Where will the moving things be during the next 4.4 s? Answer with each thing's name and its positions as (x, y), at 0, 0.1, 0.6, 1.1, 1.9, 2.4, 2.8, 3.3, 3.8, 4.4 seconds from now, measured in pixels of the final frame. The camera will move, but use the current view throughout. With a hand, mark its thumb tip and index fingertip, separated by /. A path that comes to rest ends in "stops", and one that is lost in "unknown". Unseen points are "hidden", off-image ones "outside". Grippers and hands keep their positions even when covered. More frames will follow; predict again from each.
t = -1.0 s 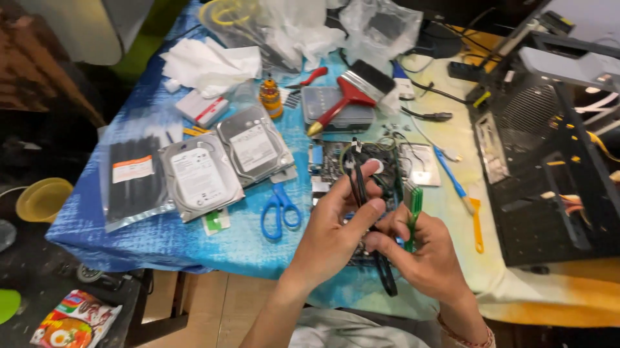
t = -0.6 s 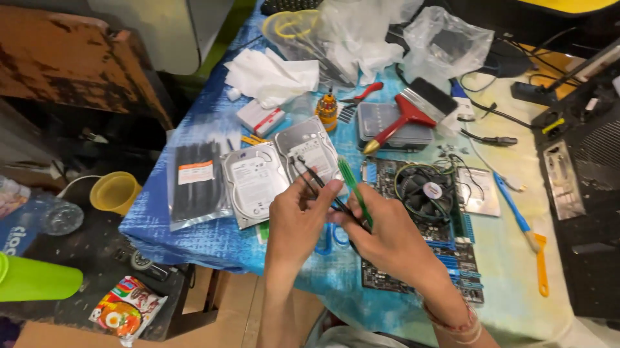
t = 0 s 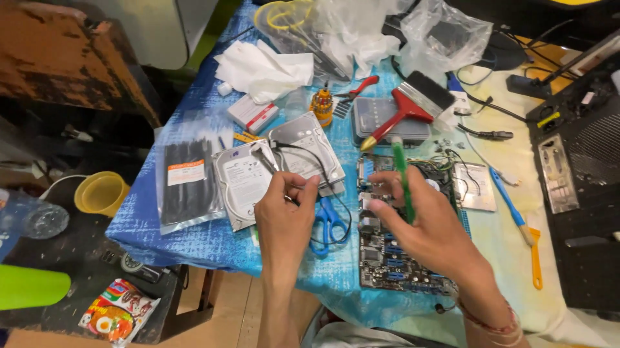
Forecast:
black SATA cable: (312, 179) (307, 182) (302, 200) (302, 200) (302, 200) (302, 200) (302, 200) (302, 200) (302, 200) hidden
green toothbrush: (404, 182) (440, 192) (485, 262) (504, 279) (536, 282) (506, 254) stops
left hand: (316, 181)/(307, 190) (339, 186)/(332, 197) (452, 251)/(450, 246) (470, 276)/(467, 253) (511, 289)/(505, 265) unknown
right hand: (374, 208)/(393, 206) (414, 209)/(427, 217) (498, 280)/(477, 259) (525, 301)/(512, 289) (563, 311)/(545, 289) (566, 300)/(553, 270) (578, 275)/(569, 247) (488, 188)/(486, 173) (512, 182)/(514, 170) outside

